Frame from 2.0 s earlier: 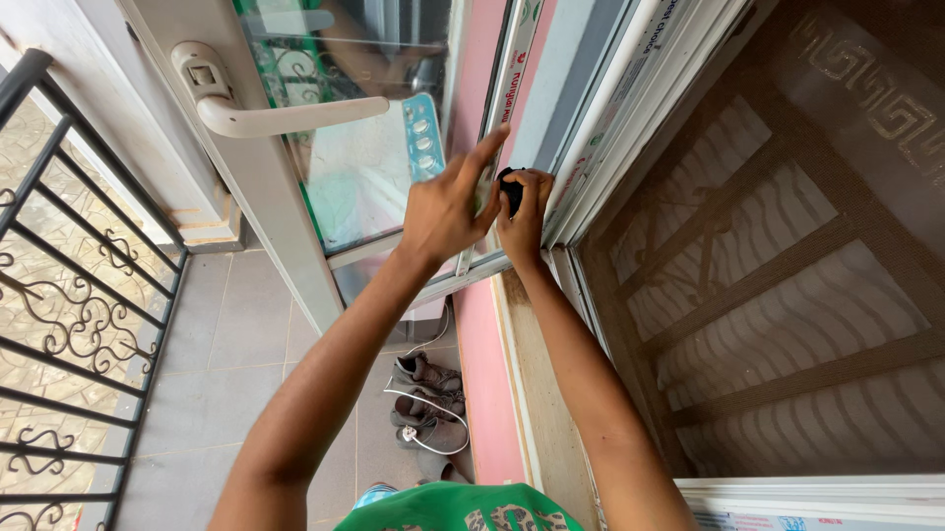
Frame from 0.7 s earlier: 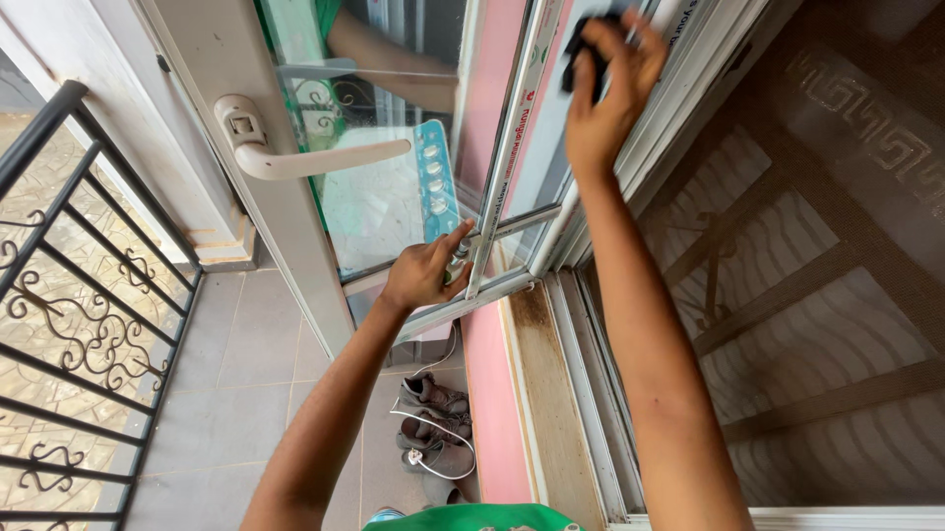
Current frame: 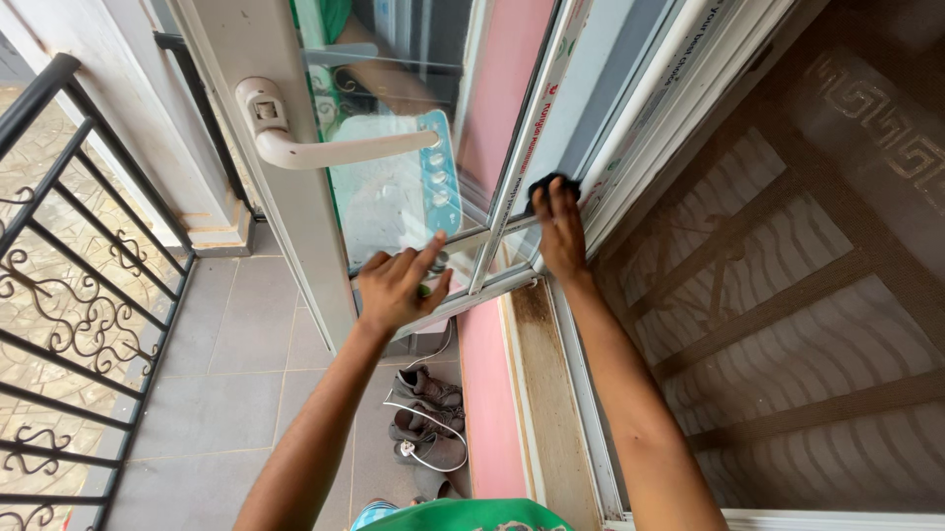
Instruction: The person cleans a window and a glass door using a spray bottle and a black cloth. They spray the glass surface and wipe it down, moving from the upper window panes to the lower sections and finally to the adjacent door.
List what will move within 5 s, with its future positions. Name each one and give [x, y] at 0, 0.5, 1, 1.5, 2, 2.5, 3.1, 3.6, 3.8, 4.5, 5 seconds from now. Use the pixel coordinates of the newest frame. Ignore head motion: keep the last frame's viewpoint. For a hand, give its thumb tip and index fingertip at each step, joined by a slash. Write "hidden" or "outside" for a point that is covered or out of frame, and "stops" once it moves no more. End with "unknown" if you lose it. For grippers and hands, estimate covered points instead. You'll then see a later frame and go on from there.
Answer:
black cloth: [551, 192] [582, 87] [451, 235] [469, 181] [477, 143] [465, 154] [458, 159] [404, 196] [441, 239] [413, 276] [464, 246]
small clear spray bottle: [431, 274] [418, 272] [417, 272] [401, 276] [386, 257] [379, 242] stops
white-framed glass window sash with handle: [440, 155] [443, 135] [440, 144] [436, 140] [439, 126] [418, 125] [431, 125] [423, 126] [428, 134] [436, 137] [435, 135]
left hand: [448, 264]/[442, 228] [423, 266]/[425, 233] [423, 266]/[418, 238] [412, 274]/[404, 243] [396, 258]/[394, 229] [389, 242]/[382, 211] stops
right hand: [550, 206]/[539, 184] [573, 104]/[590, 61] [433, 262]/[438, 233] [443, 218]/[466, 182] [440, 175]/[473, 138] [438, 180]/[471, 144] [442, 179]/[461, 146] [399, 227]/[416, 195] [437, 250]/[456, 227] [371, 297]/[382, 271] [459, 263]/[459, 249]

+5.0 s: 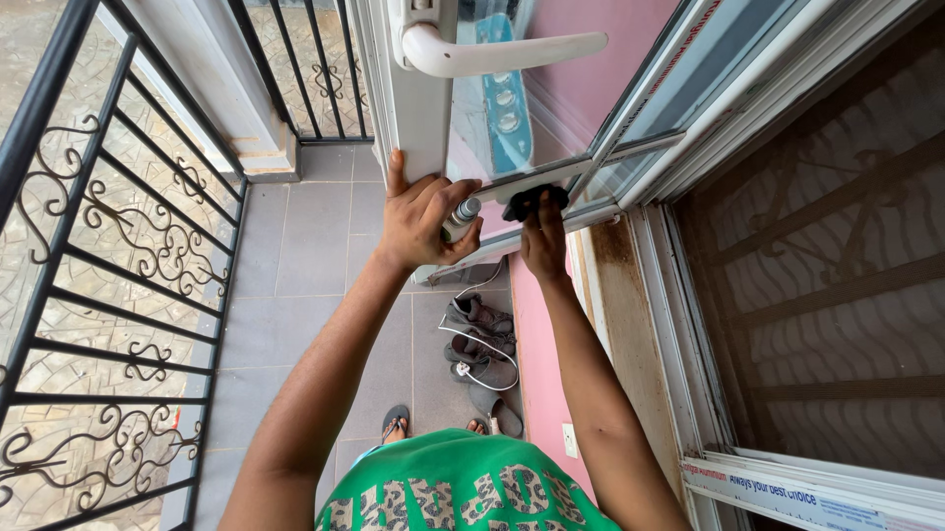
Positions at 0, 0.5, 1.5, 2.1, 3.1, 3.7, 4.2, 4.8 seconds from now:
black cloth: [533, 202] [503, 228] [550, 210] [490, 226] [552, 212] [489, 244] [495, 234] [503, 219]
small clear spray bottle: [461, 218] [463, 226] [457, 245] [453, 241] [450, 249] [451, 237] [448, 239] [444, 242]
white-framed glass window sash with handle: [534, 81] [537, 93] [535, 108] [525, 102] [527, 108] [523, 98] stops
left hand: [476, 211]/[470, 181] [480, 221]/[472, 189] [474, 235]/[469, 203] [470, 232]/[461, 200] [467, 239]/[459, 209] [467, 230]/[459, 199] [465, 233]/[457, 201] [459, 234]/[453, 203]
right hand: [525, 221]/[527, 205] [447, 253]/[485, 229] [538, 219]/[563, 204] [482, 246]/[494, 227] [546, 231]/[559, 208] [471, 260]/[484, 244] [433, 277]/[445, 250] [504, 226]/[500, 218]

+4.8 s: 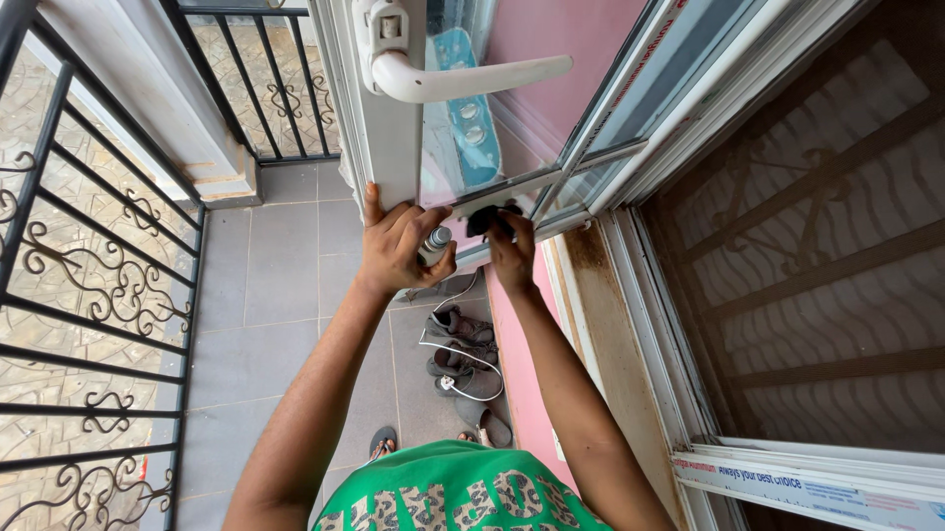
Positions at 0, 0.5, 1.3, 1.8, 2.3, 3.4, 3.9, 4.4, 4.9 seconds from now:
black cloth: [490, 220] [497, 241] [473, 188] [587, 106] [468, 164] [576, 51] outside outside outside
small clear spray bottle: [434, 245] [439, 239] [435, 239] [426, 244] [415, 228] [406, 194] [410, 183] [409, 182] [413, 197]
white-framed glass window sash with handle: [509, 100] [516, 95] [514, 84] [508, 78] [501, 68] [492, 54] [510, 58] [489, 40] [501, 46]
left hand: [448, 237]/[442, 206] [454, 233]/[447, 200] [448, 234]/[440, 201] [443, 236]/[432, 201] [435, 231]/[411, 185] [429, 189]/[413, 135] [436, 180]/[421, 128] [434, 175]/[427, 128] [438, 185]/[431, 145]
right hand: [492, 227]/[488, 219] [481, 251]/[498, 238] [464, 200]/[477, 189] [583, 106]/[600, 89] [442, 181]/[437, 182] [563, 74]/[566, 55] outside [555, 13]/outside [430, 63]/outside

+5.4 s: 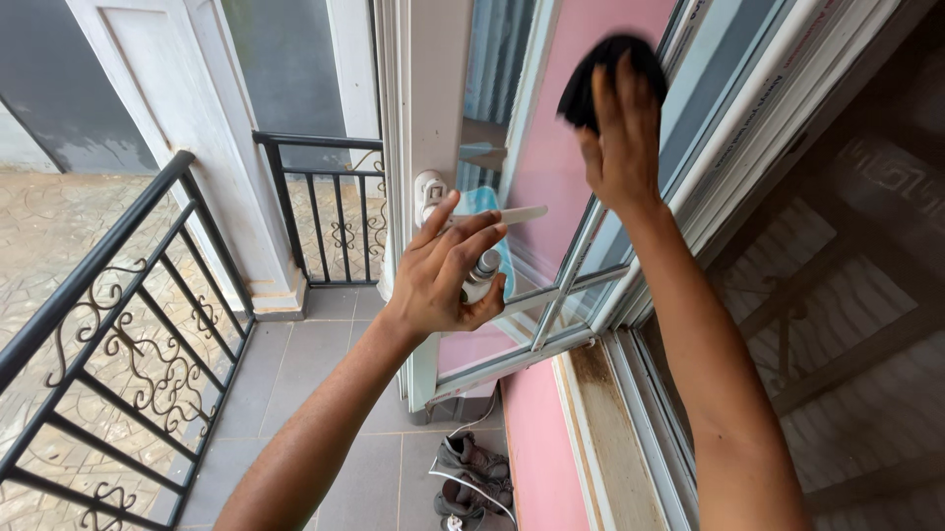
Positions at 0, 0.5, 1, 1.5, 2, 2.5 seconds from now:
black cloth: [611, 80] [523, 76] [519, 130] outside [572, 105] [554, 197]
small clear spray bottle: [480, 276] [475, 264] [446, 209] [464, 178] [446, 186] [445, 190]
white-framed glass window sash with handle: [524, 199] [525, 191] [515, 182] [532, 185] [515, 187] [517, 190]
left hand: [499, 266]/[494, 228] [497, 264]/[483, 216] [486, 210]/[455, 138] [502, 179]/[480, 110] [480, 187]/[456, 123] [481, 186]/[456, 125]
right hand: [579, 133]/[595, 77] [498, 145]/[468, 114] [507, 177]/[471, 166] outside [549, 147]/[562, 95] [583, 181]/[574, 173]

